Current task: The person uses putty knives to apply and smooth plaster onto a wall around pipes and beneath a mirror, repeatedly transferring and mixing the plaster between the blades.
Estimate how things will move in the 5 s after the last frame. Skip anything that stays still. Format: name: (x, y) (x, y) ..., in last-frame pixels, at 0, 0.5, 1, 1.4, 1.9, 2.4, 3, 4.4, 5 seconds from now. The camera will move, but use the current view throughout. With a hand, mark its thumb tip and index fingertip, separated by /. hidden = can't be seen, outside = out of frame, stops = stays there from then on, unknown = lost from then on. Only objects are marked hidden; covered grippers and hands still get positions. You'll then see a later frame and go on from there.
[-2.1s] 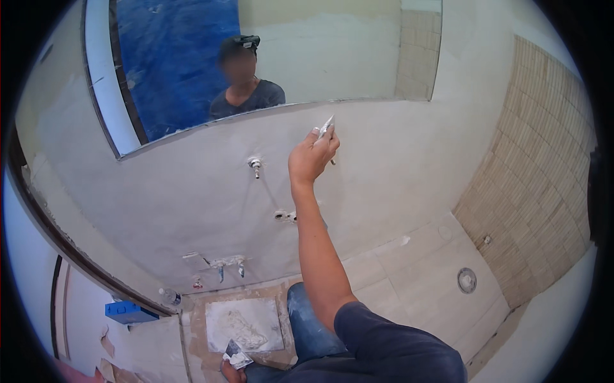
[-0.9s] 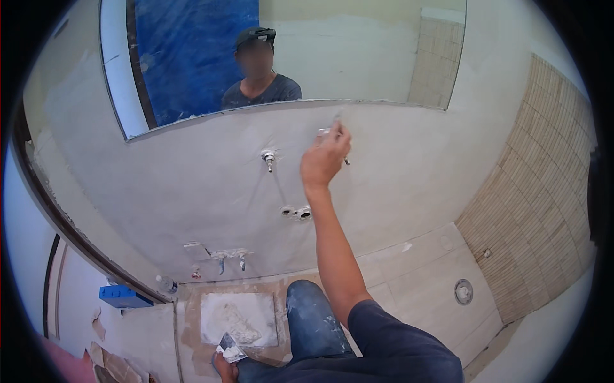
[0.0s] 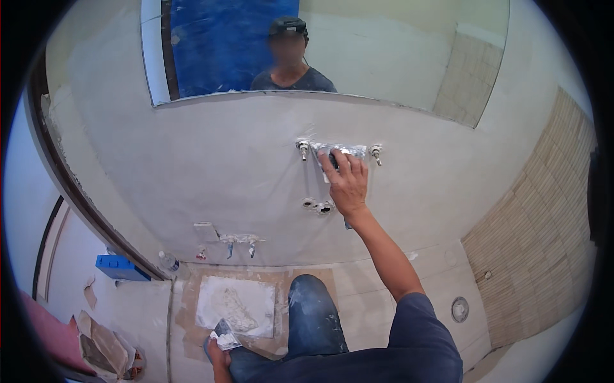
wide metal putty knife: (337, 157) (338, 145) (334, 141) (332, 131) (325, 132) (351, 139) (355, 150) (347, 160) (341, 146)
right hand: (336, 165)/(323, 147) (340, 156)/(324, 138) (341, 160)/(323, 158) (344, 150)/(323, 147) (337, 153)/(317, 149) (355, 160)/(339, 153) (355, 164)/(342, 150) (347, 174)/(336, 159) (339, 158)/(332, 139)

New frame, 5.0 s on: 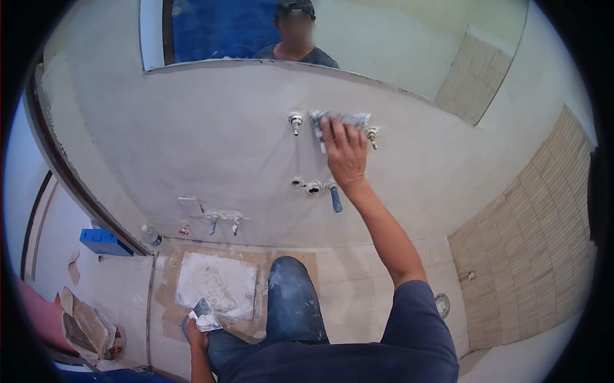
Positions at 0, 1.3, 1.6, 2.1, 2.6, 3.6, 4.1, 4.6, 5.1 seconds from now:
wide metal putty knife: (337, 125) (256, 272) (231, 291) (233, 320) (244, 288) (231, 309) (238, 302) (241, 280) (246, 285)
metal putty knife loaded with plaster: (204, 316) (216, 282) (221, 295) (212, 308) (217, 302) (206, 297) (222, 317) (206, 296) (206, 292)
left hand: (193, 316)/(195, 309) (193, 275)/(198, 270) (210, 278)/(207, 277) (202, 278)/(202, 281) (197, 299)/(198, 295) (187, 303)/(186, 297) (212, 300)/(217, 294) (194, 294)/(195, 288) (188, 290)/(187, 282)
right hand: (333, 138)/(327, 117) (264, 274)/(247, 265) (232, 289)/(228, 283) (230, 305)/(223, 308) (260, 282)/(242, 275) (240, 301)/(228, 292) (260, 311)/(240, 310) (248, 292)/(235, 288) (254, 289)/(243, 283)

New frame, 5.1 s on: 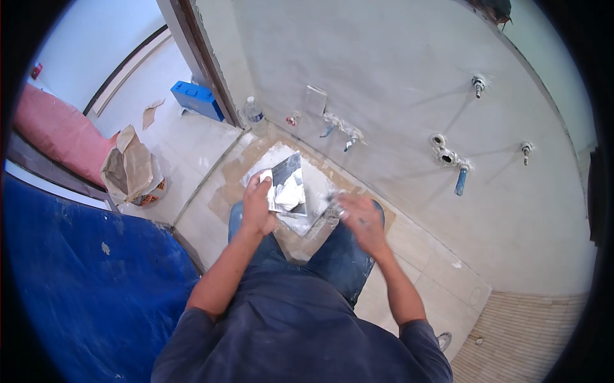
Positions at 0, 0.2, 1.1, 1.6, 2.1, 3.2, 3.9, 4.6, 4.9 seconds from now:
wide metal putty knife: (336, 204) (337, 196) (480, 151) (501, 119) (487, 131) (504, 114) (498, 111) (477, 112) (473, 110)
metal putty knife loaded with plaster: (286, 188) (297, 207) (249, 208) stops
left hand: (269, 176)/(273, 168) (289, 183)/(296, 178) (242, 200)/(248, 198) stops
right hand: (341, 214)/(334, 201) (350, 222)/(336, 208) (475, 163)/(489, 150) (490, 125)/(501, 106) (482, 140)/(495, 122) (496, 119)/(504, 99) (490, 132)/(482, 111) (466, 118)/(469, 99) (462, 116)/(464, 96)

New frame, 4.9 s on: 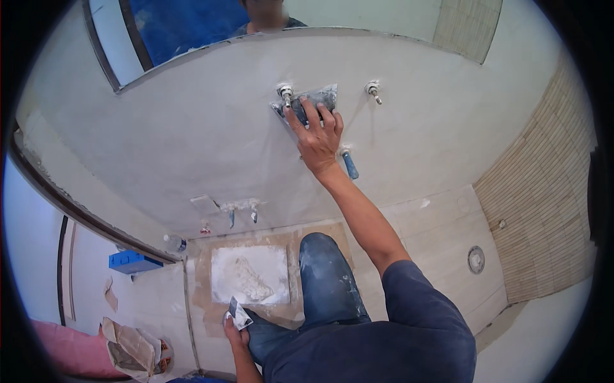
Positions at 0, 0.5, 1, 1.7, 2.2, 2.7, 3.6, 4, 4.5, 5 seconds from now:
wide metal putty knife: (306, 108) (306, 128) (284, 117) (296, 142) (288, 134) (276, 141) (356, 115) (329, 140) (305, 133) (300, 149)
right hand: (303, 121)/(289, 107) (305, 143)/(291, 123) (278, 129)/(274, 104) (288, 150)/(281, 132) (284, 142)/(286, 119) (278, 146)/(277, 123) (348, 125)/(357, 104) (324, 144)/(333, 126) (309, 141)/(312, 117) (296, 154)/(299, 133)

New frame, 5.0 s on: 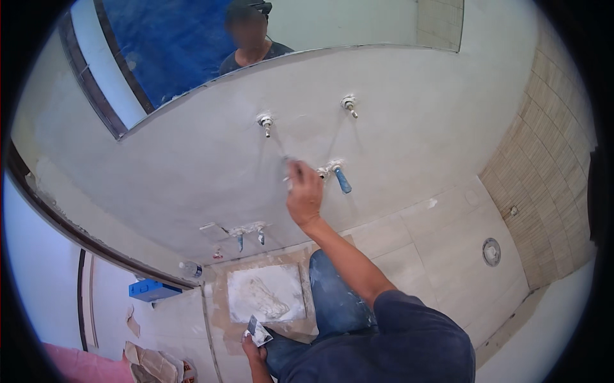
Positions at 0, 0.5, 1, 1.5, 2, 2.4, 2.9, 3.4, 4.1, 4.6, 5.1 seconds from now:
wide metal putty knife: (292, 170) (283, 157) (298, 151) (293, 149) (309, 140) (277, 273) (292, 275) (243, 205) (248, 173) (247, 154) (277, 147)
metal putty knife loaded with plaster: (258, 332) (258, 333) (258, 332) (258, 333) (256, 333) (248, 295) (248, 295) (242, 271) (209, 260) (187, 284) (175, 274)
left hand: (247, 331)/(249, 325) (247, 331)/(249, 326) (248, 330)/(250, 325) (247, 331)/(250, 325) (245, 331)/(248, 325) (237, 299)/(242, 289) (234, 300)/(238, 291) (224, 268)/(230, 257) (188, 258)/(193, 250) (168, 282)/(176, 275) (161, 268)/(167, 263)
right hand: (289, 176)/(289, 156) (291, 164)/(284, 142) (299, 151)/(298, 131) (288, 154)/(286, 135) (303, 149)/(297, 129) (275, 277)/(259, 259) (304, 278)/(283, 272) (248, 194)/(242, 198) (255, 161)/(249, 167) (253, 139)/(243, 139) (284, 132)/(271, 133)

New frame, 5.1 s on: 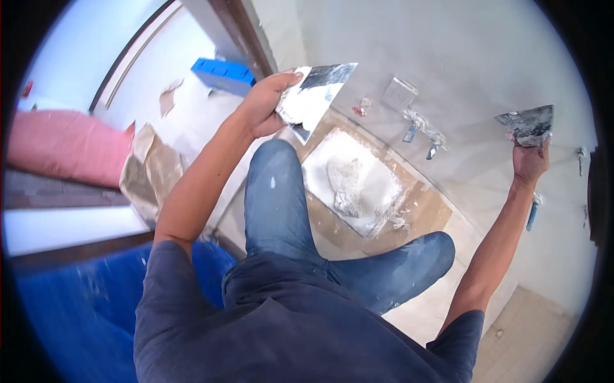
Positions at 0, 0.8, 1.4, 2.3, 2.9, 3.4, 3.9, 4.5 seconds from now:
wide metal putty knife: (529, 125) (532, 140) (520, 131) (503, 115) (369, 148) (344, 176) (384, 191) (347, 186)
metal putty knife loaded with plaster: (313, 96) (254, 45) (232, 38) (223, 28) (311, 104) (322, 122) (339, 144) (328, 144)
left hand: (299, 73)/(313, 74) (254, 19)/(268, 22) (234, 17)/(251, 16) (229, 9)/(250, 9) (300, 83)/(314, 83) (312, 105)/(326, 103) (345, 119)/(361, 123) (334, 113)/(348, 118)
right hand: (547, 133)/(537, 113) (550, 142)/(541, 128) (537, 136)/(528, 117) (517, 130)/(508, 114) (390, 163)/(383, 137) (352, 187)/(361, 170) (395, 202)/(389, 190) (328, 207)/(327, 188)

